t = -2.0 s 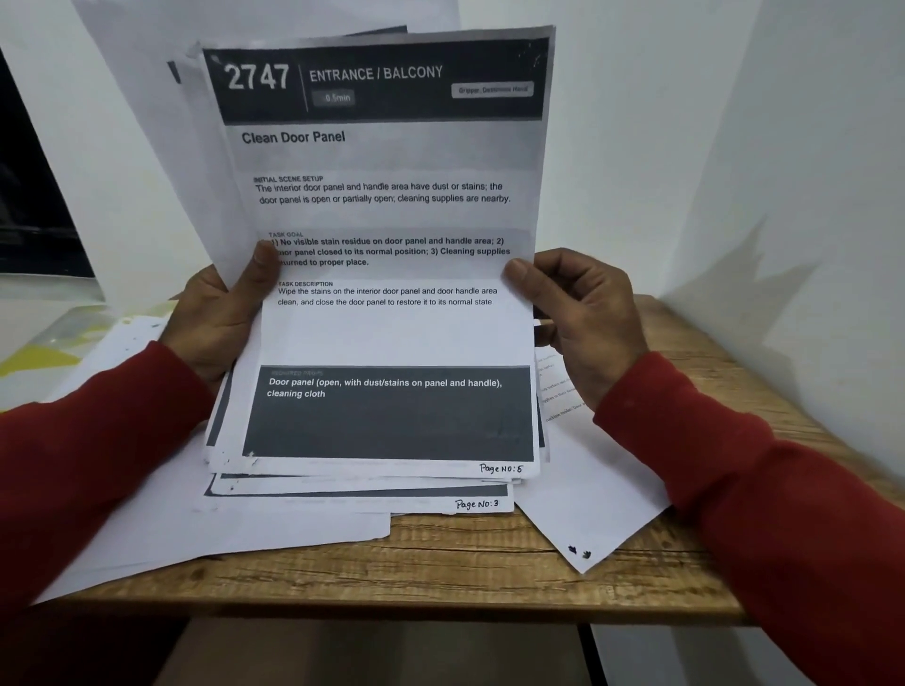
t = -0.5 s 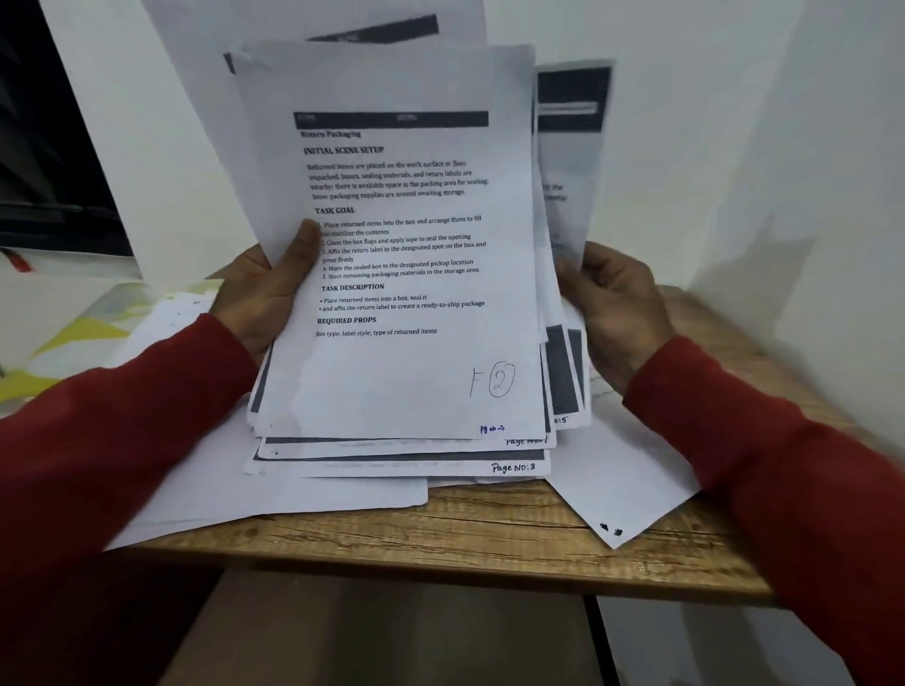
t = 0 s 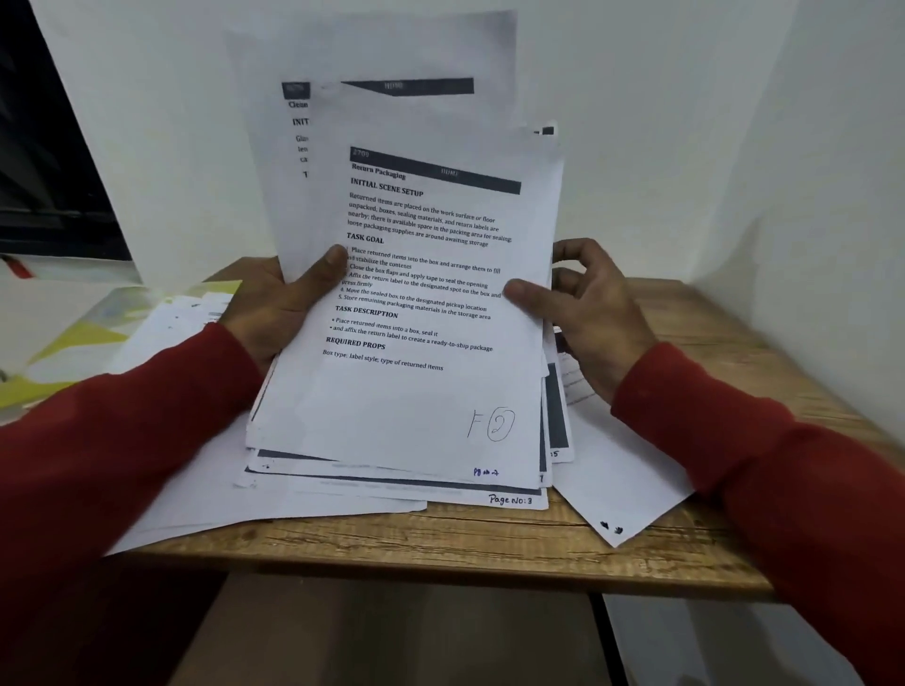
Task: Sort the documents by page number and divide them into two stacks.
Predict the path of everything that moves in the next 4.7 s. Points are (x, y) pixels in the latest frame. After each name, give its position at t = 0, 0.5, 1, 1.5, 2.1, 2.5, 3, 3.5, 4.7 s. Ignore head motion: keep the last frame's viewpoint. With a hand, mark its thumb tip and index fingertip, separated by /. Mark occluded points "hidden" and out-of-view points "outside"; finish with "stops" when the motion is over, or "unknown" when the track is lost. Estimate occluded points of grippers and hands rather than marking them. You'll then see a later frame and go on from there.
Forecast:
stack of printed documents: (403, 290) (388, 257) (375, 273) (329, 316) (324, 316) (329, 317) (331, 312) (369, 291) (250, 197)
Return Packaging text sheet: (417, 290) (595, 187) (666, 188) (459, 344) (434, 352) (438, 355) (425, 354) (449, 294) hidden
text sheet with black corner marks: (615, 464) (615, 464) (615, 464) (615, 464) (640, 413) (670, 282) (535, 296) (556, 258) (554, 381)
Clean Glasses text sheet: (339, 78) (368, 186) (366, 226) (377, 180) (370, 187) (378, 186) (354, 184) (364, 242) (246, 122)
sheet 2946 with wide dark bands, page 7: hidden (401, 420) (380, 413) (304, 424) (284, 418) (290, 419) (302, 419) (363, 405) (253, 290)
left hand: (343, 251)/(348, 270) (325, 248)/(337, 249) (330, 257)/(341, 264) (332, 241)/(328, 293) (341, 280)/(346, 275) (345, 285)/(348, 281) (339, 278)/(343, 278) (314, 253)/(317, 265) (207, 164)/(239, 174)
right hand: (513, 286)/(535, 266) (670, 210)/(665, 225) (734, 220)/(725, 220) (533, 284)/(539, 281) (611, 372)/(633, 333) (729, 273)/(727, 260) (540, 296)/(552, 296) (632, 243)/(638, 247) (595, 359)/(577, 301)

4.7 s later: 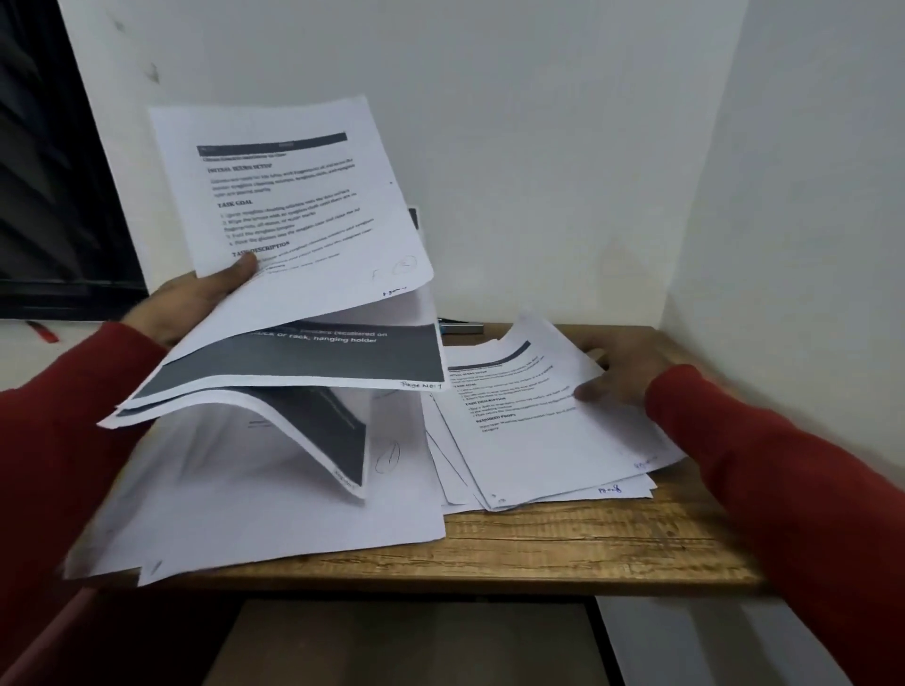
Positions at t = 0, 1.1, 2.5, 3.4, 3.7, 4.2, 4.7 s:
stack of printed documents: (290, 276) (453, 376) (375, 357) (414, 444) (399, 389) (333, 362) (381, 347)
Clean Glasses text sheet: (290, 219) (455, 325) (386, 312) (398, 373) (501, 314) hidden hidden
sheet 2946 with wide dark bands, page 7: (290, 351) (448, 469) (360, 431) (427, 476) (402, 380) (329, 362) (377, 347)
left hand: (260, 254)/(280, 258) (398, 327)/(404, 329) (343, 344)/(351, 330) (404, 328)/(408, 363) (375, 334)/(374, 323) (279, 356)/(296, 326) (322, 335)/(339, 306)
right hand: (579, 398)/(561, 349) (517, 360)/(508, 348) (663, 324)/(671, 322) (558, 337)/(564, 327) (635, 314)/(629, 299) (585, 391)/(561, 344) (548, 336)/(547, 356)

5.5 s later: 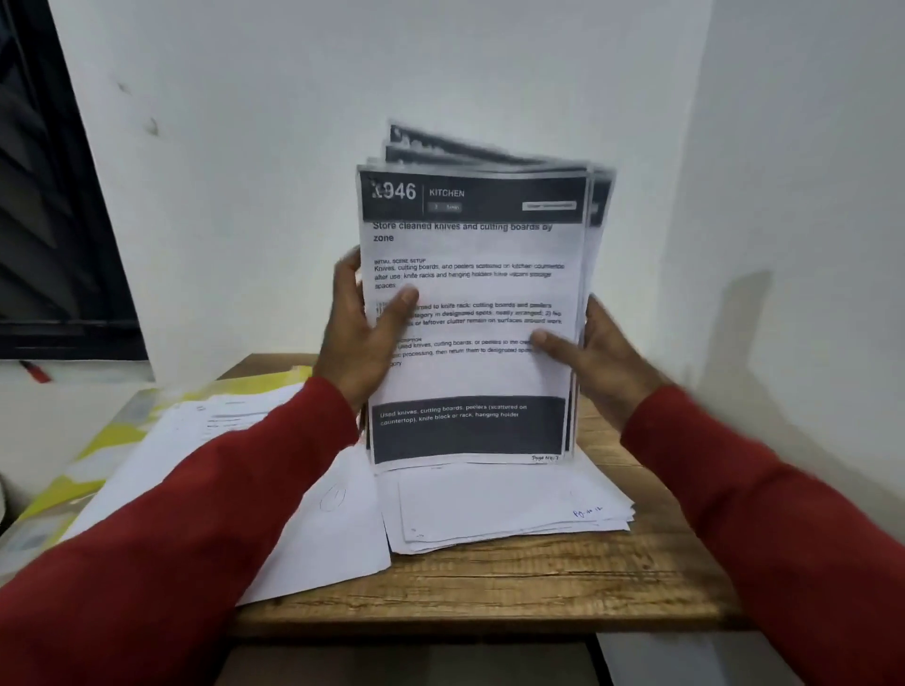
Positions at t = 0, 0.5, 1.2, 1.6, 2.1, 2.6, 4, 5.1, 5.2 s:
stack of printed documents: (477, 308) (457, 308) (454, 325) (468, 326) (467, 339) (442, 341) (434, 317) (452, 327) (453, 332)
sheet 2946 with wide dark bands, page 7: (472, 314) (451, 307) (457, 327) (465, 330) (480, 314) (607, 348) (599, 378) (496, 518) (496, 518)
sheet 2659, Change Pillow Covers: hidden hidden hidden hidden (477, 465) (447, 342) (441, 320) (458, 331) (459, 334)
left hand: (415, 295)/(384, 263) (399, 324)/(393, 307) (402, 347)/(402, 325) (415, 347)/(406, 326) (404, 344)/(405, 331) (390, 352)/(392, 338) (381, 339)/(389, 325) (396, 349)/(404, 335) (396, 350)/(403, 335)
right hand: (534, 334)/(540, 298) (534, 322)/(523, 304) (536, 341)/(526, 330) (540, 337)/(546, 313) (554, 330)/(538, 336) (661, 348)/(666, 363) (622, 368)/(622, 358) (555, 348)/(545, 384) (543, 356)/(537, 390)

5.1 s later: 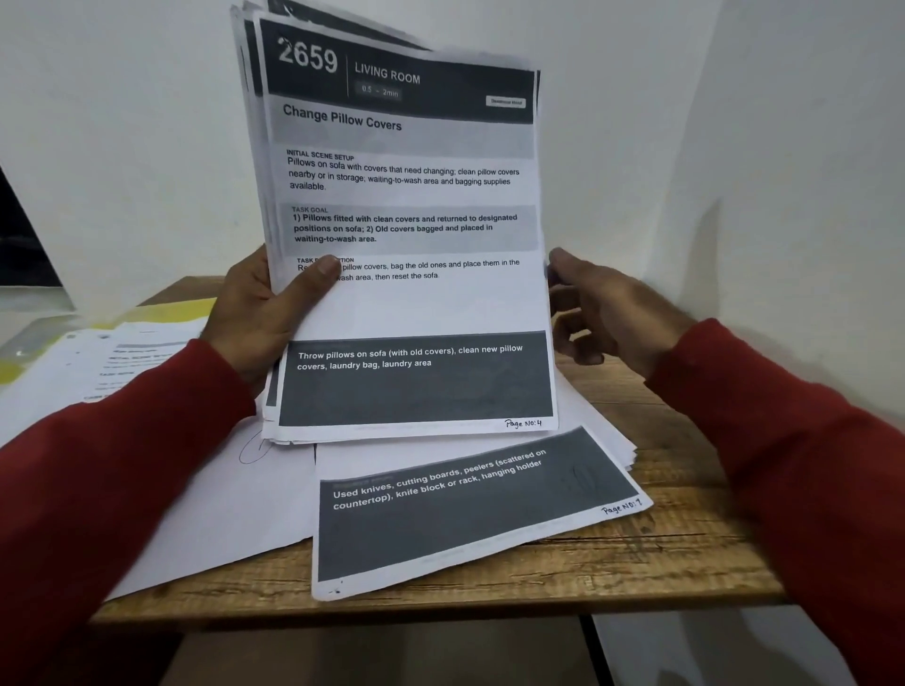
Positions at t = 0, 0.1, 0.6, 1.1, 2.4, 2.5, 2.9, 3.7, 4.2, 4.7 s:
stack of printed documents: (407, 233) (407, 238) (400, 234) (406, 249) (411, 250) (423, 252) (418, 249) (368, 245) (277, 212) (209, 175)
sheet 2659, Change Pillow Covers: (410, 233) (412, 238) (406, 234) (416, 246) (576, 396) stops
sheet 3791, Refill Dish Soap: hidden hidden hidden hidden (411, 250) (422, 252) (417, 249) (511, 200) (570, 232) (499, 287)
sheet 1426, Wash the Vegetable Colander: hidden hidden hidden hidden hidden hidden hidden (358, 224) (277, 209) (209, 170)
left hand: (333, 263)/(343, 243) (333, 263)/(342, 244) (327, 254)/(335, 239) (336, 264)/(343, 245) (343, 274)/(348, 256) (349, 277)/(356, 259) (351, 275)/(354, 261) (333, 270)/(342, 262) (244, 245)/(240, 232) (194, 218)/(192, 210)
right hand: (542, 260)/(527, 307) (526, 269)/(518, 315) (525, 306)/(510, 314) (520, 289)/(549, 298) (529, 269)/(526, 294) (513, 294)/(514, 292) (517, 299)/(525, 287) (600, 239)/(592, 268) (639, 254)/(629, 276) (569, 296)/(558, 301)

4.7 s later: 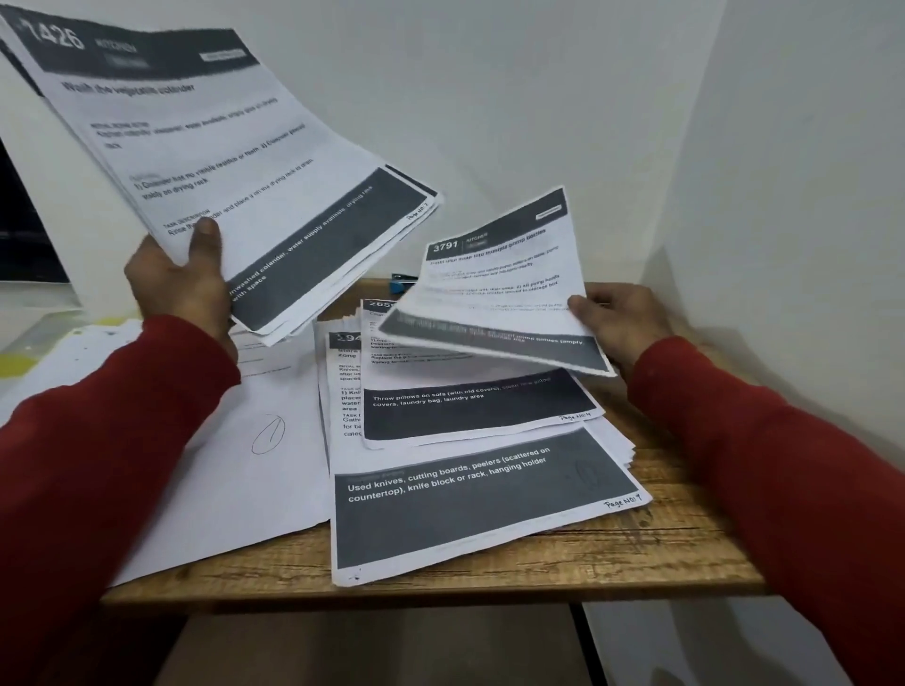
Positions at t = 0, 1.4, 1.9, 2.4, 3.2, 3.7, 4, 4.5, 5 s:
stack of printed documents: (226, 177) (375, 272) (353, 277) (286, 196) (423, 226) (422, 229) (433, 251) (421, 255) (310, 199)
sheet 2659, Change Pillow Covers: (470, 385) (658, 172) (638, 160) (482, 360) (592, 392) stops
sheet 3791, Refill Dish Soap: (502, 290) (496, 364) stops
sheet 1426, Wash the Vegetable Colander: (226, 173) (377, 272) (357, 277) (285, 193) (426, 220) (430, 218) (449, 236) (669, 181) (585, 197)
sheet 2946 with narrow dark bands: hidden hidden hidden hidden hidden hidden hidden (432, 251) (315, 199)
left hand: (211, 218)/(209, 210) (324, 290)/(321, 296) (298, 287)/(296, 288) (255, 231)/(253, 222) (350, 257)/(363, 258) (335, 259)/(345, 269) (351, 272)/(361, 273) (351, 275)/(360, 271) (249, 225)/(246, 223)
right hand: (569, 300)/(559, 305) (731, 230)/(734, 217) (668, 258)/(674, 247) (552, 327)/(555, 335) (532, 280)/(558, 287) (580, 237)/(564, 260) (522, 283)/(548, 247) (680, 238)/(682, 224) (624, 249)/(618, 232)

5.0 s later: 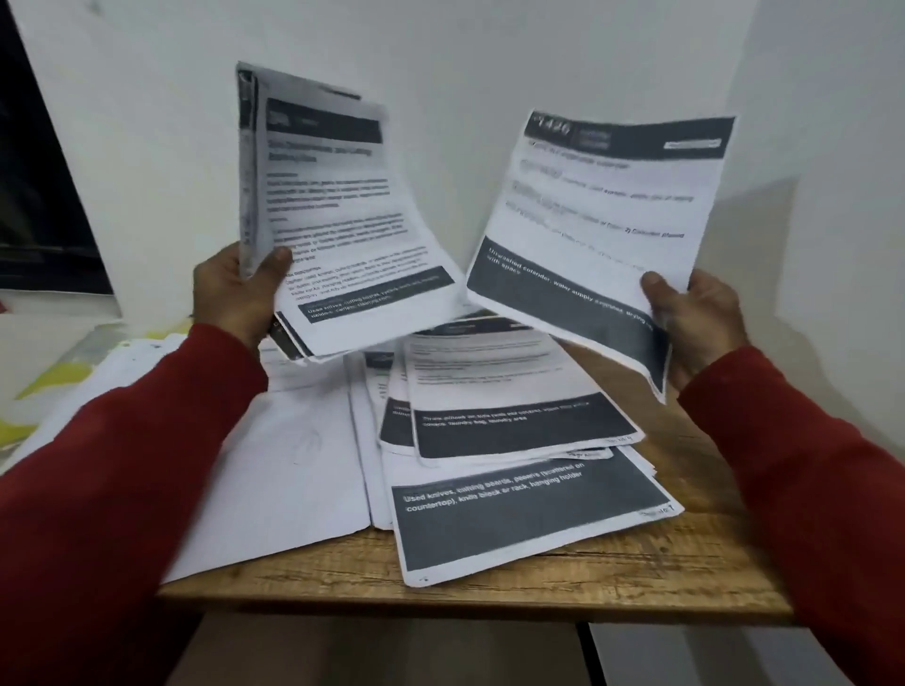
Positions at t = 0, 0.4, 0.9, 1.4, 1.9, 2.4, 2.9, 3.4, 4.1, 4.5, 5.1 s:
stack of printed documents: (346, 226) (237, 232) (249, 243) (276, 248) (275, 255) (279, 257) (280, 257) (374, 248) (441, 300) (453, 303) (429, 304)
sheet 2659, Change Pillow Covers: (502, 385) (502, 385) (519, 380) (579, 291) (510, 318) (403, 410) (525, 258) (532, 369) (594, 405) stops
sheet 3791, Refill Dish Soap: (399, 403) (450, 397) (505, 391) (557, 385) (492, 437) (400, 509) (515, 364) hidden hidden hidden hidden
sheet 1426, Wash the Vegetable Colander: (605, 233) (348, 387) (348, 387) (348, 387) (348, 387) hidden hidden hidden hidden hidden hidden
sheet 2946 with narrow dark bands: (351, 226) (242, 232) (256, 240) (283, 248) (280, 255) (285, 257) (287, 257) (384, 244) (449, 300) (480, 297) (579, 240)
left hand: (290, 249)/(287, 247) (219, 267)/(208, 269) (234, 272)/(221, 277) (249, 280)/(237, 282) (250, 281)/(241, 283) (251, 285)/(241, 287) (243, 282)/(232, 283) (319, 274)/(321, 272) (382, 307)/(397, 309) stops
right hand: (639, 280)/(634, 264) (464, 320)/(458, 343) (547, 373)/(545, 345) (636, 298)/(645, 293) (535, 346)/(527, 330) (468, 403)/(481, 387) (579, 290)/(605, 264) (569, 370)/(570, 329) (524, 313)/(519, 318) (544, 305)/(553, 314) (631, 270)/(626, 278)

